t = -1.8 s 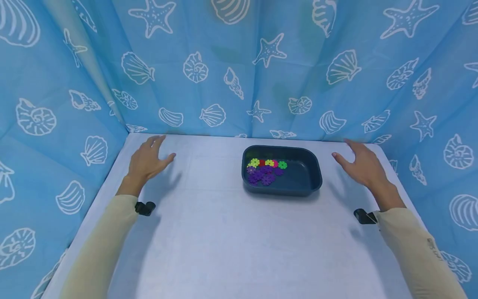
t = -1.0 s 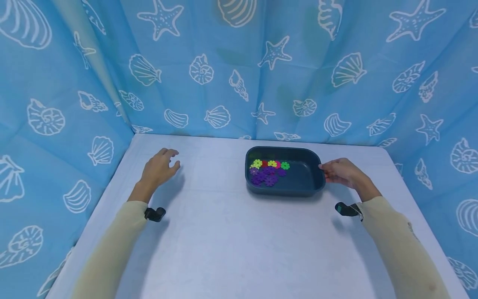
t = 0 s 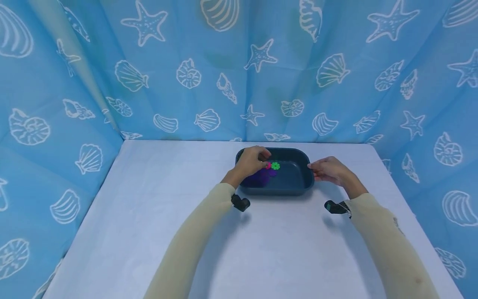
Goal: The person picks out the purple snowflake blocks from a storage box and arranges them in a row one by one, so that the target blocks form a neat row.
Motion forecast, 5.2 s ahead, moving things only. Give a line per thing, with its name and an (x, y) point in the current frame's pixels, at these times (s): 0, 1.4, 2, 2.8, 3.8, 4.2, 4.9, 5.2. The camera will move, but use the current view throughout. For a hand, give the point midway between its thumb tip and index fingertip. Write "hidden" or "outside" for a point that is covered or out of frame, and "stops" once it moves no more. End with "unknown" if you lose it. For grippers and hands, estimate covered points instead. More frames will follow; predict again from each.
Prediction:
purple snowflake block: hidden (266, 165) (236, 150) (215, 168) stops
left hand: (271, 159) (270, 165) (245, 149) (223, 167) (243, 151) (272, 159) (279, 170) (279, 171)

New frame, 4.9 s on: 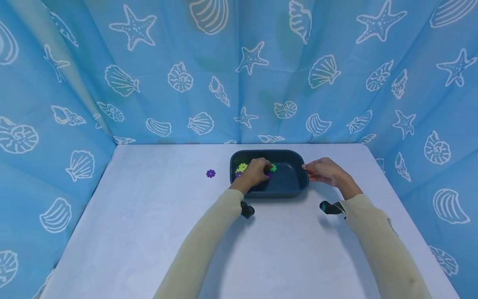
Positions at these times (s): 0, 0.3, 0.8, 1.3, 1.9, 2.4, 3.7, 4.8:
purple snowflake block: hidden hidden (261, 161) (223, 151) (200, 170) stops
left hand: (273, 171) (274, 172) (267, 159) (231, 150) (209, 168) (209, 171) (208, 171) (262, 167)

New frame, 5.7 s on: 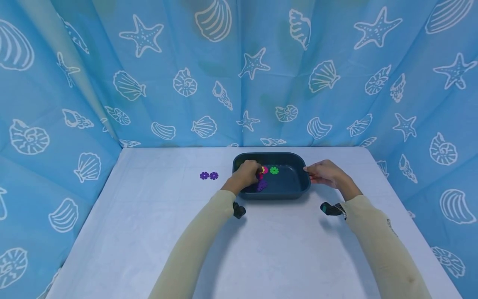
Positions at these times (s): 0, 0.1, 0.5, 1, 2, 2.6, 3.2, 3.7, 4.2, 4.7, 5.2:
purple snowflake block: hidden hidden (260, 173) (251, 163) (193, 172) (193, 174) stops
left hand: (264, 174) (264, 175) (266, 172) (259, 163) (203, 170) (203, 173) (207, 166) (245, 159) (270, 175) (273, 181) (273, 182)

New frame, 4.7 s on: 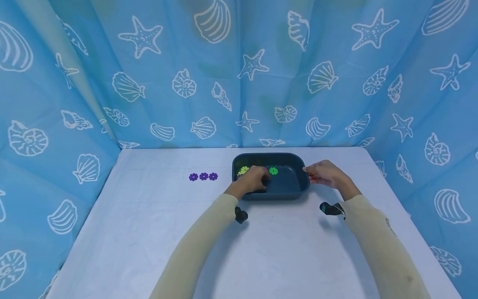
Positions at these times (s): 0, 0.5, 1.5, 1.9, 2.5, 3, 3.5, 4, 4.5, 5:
purple snowflake block: hidden hidden (260, 165) (226, 155) (186, 169) (183, 175) stops
left hand: (272, 181) (272, 183) (267, 166) (236, 155) (197, 168) (193, 174) (193, 175) (200, 165) (245, 160) (264, 179)

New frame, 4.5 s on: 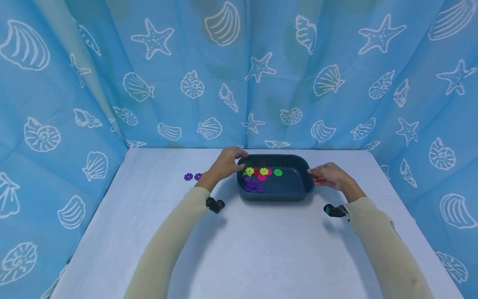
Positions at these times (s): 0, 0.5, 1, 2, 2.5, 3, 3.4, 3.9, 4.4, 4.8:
purple snowflake block: hidden hidden hidden (256, 167) (224, 159) (190, 168) (179, 174) stops
left hand: (250, 161) (269, 180) (268, 186) (264, 169) (232, 161) (200, 168) (189, 174) stops

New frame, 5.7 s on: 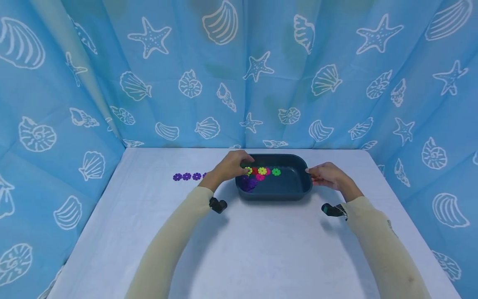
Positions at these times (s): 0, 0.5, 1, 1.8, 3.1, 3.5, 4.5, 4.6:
purple snowflake block: hidden hidden hidden (254, 176) (186, 167) (167, 175) stops
left hand: (255, 165) (259, 182) (258, 182) (260, 178) (195, 167) (176, 174) stops

